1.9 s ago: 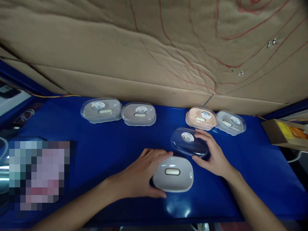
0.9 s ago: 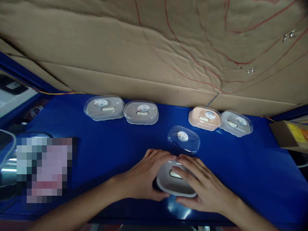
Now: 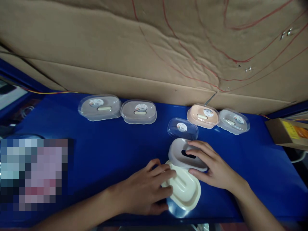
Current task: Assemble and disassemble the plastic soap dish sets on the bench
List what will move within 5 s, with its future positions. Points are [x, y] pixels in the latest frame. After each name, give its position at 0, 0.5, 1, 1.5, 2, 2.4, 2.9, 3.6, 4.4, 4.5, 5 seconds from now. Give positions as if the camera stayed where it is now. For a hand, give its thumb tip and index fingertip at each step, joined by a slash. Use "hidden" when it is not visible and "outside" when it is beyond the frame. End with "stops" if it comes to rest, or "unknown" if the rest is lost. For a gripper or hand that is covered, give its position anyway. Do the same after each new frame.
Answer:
clear soap dish lid with sticker: [183, 129] [183, 129] [183, 129] [183, 129] [183, 129] [183, 129] [183, 129] [183, 129] [184, 133] [181, 142] [169, 151]
grey slotted soap dish tray: [188, 155] [182, 153] [174, 153] [174, 153] [184, 151] [171, 164] [170, 166] [171, 170] [169, 158] [167, 152] [169, 155]
cream soap dish base: [182, 185] [177, 195] [177, 198] [171, 196] [160, 160] [170, 161] [170, 163] [171, 167] [169, 156] [167, 151] hidden
left hand: [170, 207]/[168, 192] [173, 219]/[172, 204] outside/[189, 195] [167, 215]/[173, 172] [155, 180]/[161, 144] [161, 184]/[169, 143] [160, 180]/[171, 149] [161, 191]/[172, 152] [160, 173]/[166, 141] [160, 169]/[161, 134] [162, 172]/[163, 135]
right hand: [190, 170]/[186, 154] [183, 172]/[180, 149] [192, 145]/[189, 136] [178, 173]/[179, 142] [192, 168]/[191, 142] [182, 178]/[176, 153] [181, 183]/[175, 154] [188, 152]/[188, 132] [190, 147]/[195, 131] [189, 157]/[191, 137] [181, 166]/[180, 147]

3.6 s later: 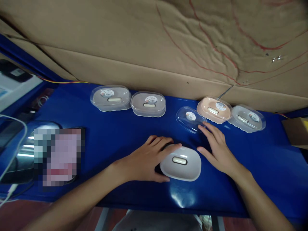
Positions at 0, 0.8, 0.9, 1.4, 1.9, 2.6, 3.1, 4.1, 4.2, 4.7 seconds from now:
clear soap dish lid with sticker: [191, 119] [195, 128] [192, 136] [179, 145] [179, 145] [179, 145] [183, 136] [184, 104] stops
grey slotted soap dish tray: [180, 163] [179, 151] [177, 146] [179, 149] [179, 149] [180, 149] [183, 140] [183, 109] stops
cream soap dish base: [180, 160] [178, 150] [176, 145] hidden hidden hidden hidden [183, 108] stops
clear soap dish lid with sticker: [215, 108] [215, 108] [215, 108] [215, 108] [215, 108] [215, 108] [215, 108] [204, 135] [192, 146] [198, 139]
peach slotted soap dish tray: [214, 112] [214, 112] [214, 112] [214, 112] [214, 112] [214, 112] [214, 112] [202, 138] [190, 149] [185, 174]
cream soap dish base: [213, 111] [213, 111] [213, 111] [213, 111] [213, 111] [213, 111] [213, 111] [203, 138] [191, 147] [183, 171]
left hand: [169, 182]/[182, 146] [168, 165]/[175, 135] [168, 161]/[171, 127] [170, 164]/[172, 129] [171, 164]/[173, 130] [174, 165]/[174, 132] [174, 160]/[172, 129] [173, 161]/[179, 138] [175, 172]/[180, 138] [172, 193]/[186, 156]
right hand: [198, 147]/[198, 127] [199, 142]/[205, 126] [199, 152]/[202, 132] [189, 160]/[190, 141] [189, 160]/[187, 142] [188, 163]/[190, 132] [189, 151]/[195, 125] [200, 148]/[203, 132] [191, 162]/[191, 143] [196, 151]/[197, 133]

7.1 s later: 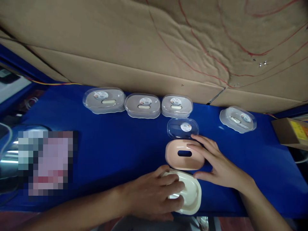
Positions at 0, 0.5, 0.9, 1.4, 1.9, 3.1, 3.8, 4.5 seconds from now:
clear soap dish lid with sticker: [183, 128] [183, 128] [183, 128] [183, 128] [183, 128] [183, 128] [186, 135] [179, 151]
peach slotted soap dish tray: [185, 155] [185, 155] [187, 158] [204, 169] [186, 173] [181, 168] [180, 167] [176, 155]
cream soap dish base: [183, 192] [182, 193] [181, 194] [181, 189] [185, 171] [180, 165] [179, 165] [174, 152]
left hand: [178, 217]/[181, 199] [174, 217]/[187, 191] [172, 216]/[188, 191] [172, 208]/[186, 180] [174, 186]/[180, 156] [170, 179]/[179, 152] [168, 178]/[177, 149] [167, 168]/[168, 135]
right hand: [192, 174]/[187, 147] [193, 168]/[189, 145] [195, 175]/[188, 147] [215, 188]/[204, 155] [199, 193]/[186, 159] [195, 159]/[193, 135] [189, 148]/[193, 128] [187, 168]/[187, 145]

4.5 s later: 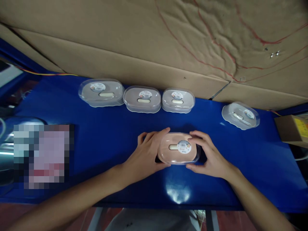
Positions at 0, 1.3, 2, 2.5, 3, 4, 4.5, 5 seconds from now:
clear soap dish lid with sticker: [179, 147] [179, 152] [179, 152] [208, 124] [209, 105] stops
peach slotted soap dish tray: [177, 150] [179, 155] [178, 155] [206, 128] [207, 109] [209, 108] stops
cream soap dish base: [174, 148] [175, 151] [175, 151] [205, 127] [207, 109] stops
clear soap dish lid with sticker: [241, 114] [241, 114] [241, 114] [241, 114] [241, 114] [197, 156] [193, 155] [186, 131]
grey slotted soap dish tray: [240, 117] [240, 117] [240, 117] [240, 117] [240, 117] [195, 160] [179, 166] [182, 179]
cream soap dish base: [238, 116] [238, 116] [238, 116] [238, 116] [224, 129] [195, 156] [180, 163] [181, 176]
left hand: [166, 163]/[169, 130] [169, 167]/[176, 138] [173, 172]/[175, 137] [167, 158]/[176, 136] [165, 159]/[179, 145] [173, 191]/[176, 135] [166, 185]/[179, 142] [166, 198]/[184, 168]
right hand: [187, 163]/[188, 140] [187, 171]/[186, 136] [186, 170]/[186, 136] [210, 140]/[218, 116] [212, 118]/[217, 101] [199, 174]/[200, 141] [193, 178]/[192, 141] [189, 143]/[189, 126]

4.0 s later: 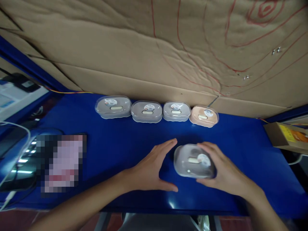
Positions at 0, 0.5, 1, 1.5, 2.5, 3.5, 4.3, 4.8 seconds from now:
clear soap dish lid with sticker: [195, 160] [192, 158] [185, 138] [183, 131] stops
grey slotted soap dish tray: [193, 163] [180, 169] [183, 182] [182, 167] [197, 165] [182, 154] [179, 154] [179, 154]
cream soap dish base: [193, 160] [180, 165] [182, 178] [181, 164] [177, 179] [187, 199] [184, 191] [184, 191]
left hand: [175, 194]/[176, 141] [169, 190]/[179, 147] [169, 202]/[185, 171] [170, 189]/[177, 151] [175, 203]/[177, 151] [176, 218]/[184, 197] [174, 213]/[180, 190] [175, 213]/[179, 186]
right hand: [199, 179]/[197, 146] [193, 181]/[190, 146] [188, 150]/[187, 133] [191, 200]/[183, 154] [211, 188]/[195, 158] [186, 168]/[182, 150] [185, 167]/[180, 154] [188, 165]/[183, 155]

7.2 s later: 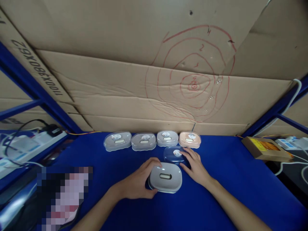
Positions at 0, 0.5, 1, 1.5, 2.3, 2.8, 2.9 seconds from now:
clear soap dish lid with sticker: [175, 155] [177, 156] [171, 168] [167, 171] stops
left hand: [152, 194]/[162, 169] [157, 198]/[165, 168] [161, 190]/[158, 153] [164, 192]/[160, 154] [163, 193]/[163, 158] [163, 194]/[165, 161] [162, 193]/[165, 160]
right hand: [181, 164]/[179, 153] [181, 164]/[181, 152] [180, 180]/[179, 162] [176, 184]/[173, 167] [175, 185]/[172, 166] [175, 188]/[172, 169] [175, 188]/[173, 170]

